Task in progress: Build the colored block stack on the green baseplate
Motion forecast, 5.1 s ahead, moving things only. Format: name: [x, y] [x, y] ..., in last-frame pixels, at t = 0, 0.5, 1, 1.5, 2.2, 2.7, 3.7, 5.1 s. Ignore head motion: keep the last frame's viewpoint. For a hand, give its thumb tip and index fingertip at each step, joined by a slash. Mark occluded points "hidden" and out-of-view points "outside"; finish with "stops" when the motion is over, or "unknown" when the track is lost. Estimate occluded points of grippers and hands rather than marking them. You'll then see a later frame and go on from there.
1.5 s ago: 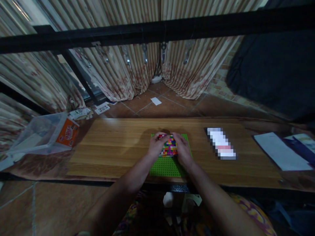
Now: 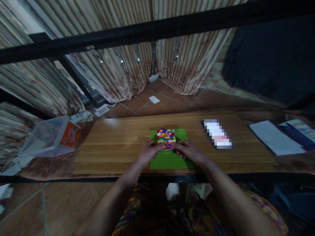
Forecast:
left hand: [165, 144]/[158, 150] [165, 145]/[159, 149] [160, 142]/[157, 144] [162, 141]/[158, 140] [161, 141]/[158, 140] [159, 134]/[157, 132] [160, 134]/[161, 131] [171, 126]/[172, 130]
right hand: [172, 144]/[176, 151] [171, 144]/[177, 150] [177, 137]/[181, 147] [174, 138]/[178, 147] [173, 138]/[177, 146] [174, 137]/[177, 145] [173, 138]/[176, 144] [177, 132]/[174, 132]

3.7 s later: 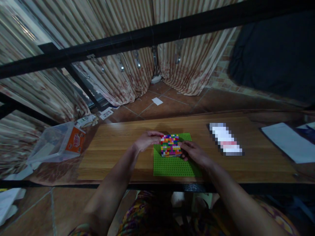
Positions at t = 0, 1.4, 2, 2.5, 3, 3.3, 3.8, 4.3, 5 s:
multicolored block stack: [170, 146] [171, 146] [175, 146] [176, 147] [177, 147] [178, 147] [178, 146] [177, 147] [174, 150]
left hand: [163, 139]/[164, 136] [175, 131]/[176, 135] [179, 137]/[176, 136] [184, 137]/[178, 132] [184, 137]/[176, 137] [184, 137]/[175, 137] [184, 136]/[175, 137] [184, 135]/[175, 137] [188, 132]/[176, 137]
right hand: [177, 143]/[180, 149] [181, 138]/[178, 137] [179, 139]/[176, 139] [180, 140]/[176, 141] [180, 139]/[175, 140] [180, 140]/[175, 141] [180, 139]/[175, 141] [180, 140]/[175, 139] [181, 143]/[176, 140]

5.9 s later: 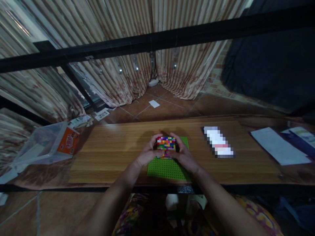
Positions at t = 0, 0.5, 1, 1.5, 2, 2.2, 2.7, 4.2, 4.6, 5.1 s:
left hand: [165, 153]/[164, 136] [165, 147]/[163, 139] [165, 146]/[163, 136] [163, 151]/[162, 138] [163, 147]/[162, 138] [162, 140]/[162, 137] [165, 136]/[164, 139] [166, 135]/[165, 140] [160, 136]/[165, 137] [161, 136]/[165, 139]
right hand: [168, 152]/[170, 134] [167, 145]/[170, 138] [169, 147]/[169, 136] [171, 150]/[171, 137] [171, 145]/[171, 137] [170, 140]/[169, 135] [167, 136]/[166, 138] [170, 134]/[167, 139] [174, 134]/[168, 136] [174, 135]/[168, 136]

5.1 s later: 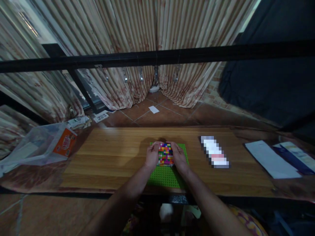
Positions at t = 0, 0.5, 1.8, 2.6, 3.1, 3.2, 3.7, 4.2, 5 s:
right hand: [172, 142]/[166, 143] [173, 153]/[173, 143] [161, 167]/[170, 140] [170, 147]/[171, 138] [172, 160]/[170, 151] [172, 161]/[170, 152] [172, 162]/[170, 151] [172, 161]/[171, 151] [172, 171]/[167, 153]

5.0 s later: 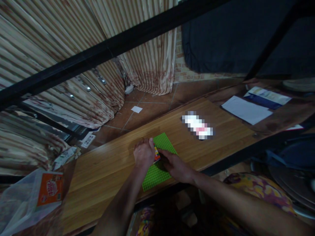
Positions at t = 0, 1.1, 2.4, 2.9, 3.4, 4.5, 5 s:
left hand: [151, 140]/[150, 144] [152, 140]/[150, 144] [138, 140]/[140, 137] [141, 148]/[147, 143] [143, 151]/[146, 143] stops
right hand: [165, 165]/[154, 150] [159, 161]/[150, 143] unknown

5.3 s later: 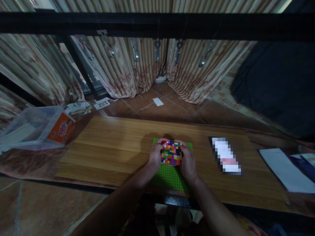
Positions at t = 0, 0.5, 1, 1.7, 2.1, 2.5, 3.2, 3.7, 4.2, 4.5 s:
left hand: [164, 147]/[169, 144] [163, 146]/[169, 143] [166, 144]/[169, 143] [167, 143]/[169, 142] [167, 142]/[169, 141] [173, 146]/[171, 142] [174, 144]/[171, 143] [169, 141]/[170, 142] [168, 145]/[170, 142] [169, 145]/[170, 142]
right hand: [182, 147]/[175, 142] [181, 147]/[175, 142] [182, 147]/[175, 142] [182, 145]/[174, 140] [173, 146]/[173, 138] [177, 144]/[174, 139] [178, 144]/[174, 141] [178, 146]/[176, 140] [176, 150]/[178, 140] [175, 149]/[176, 141]

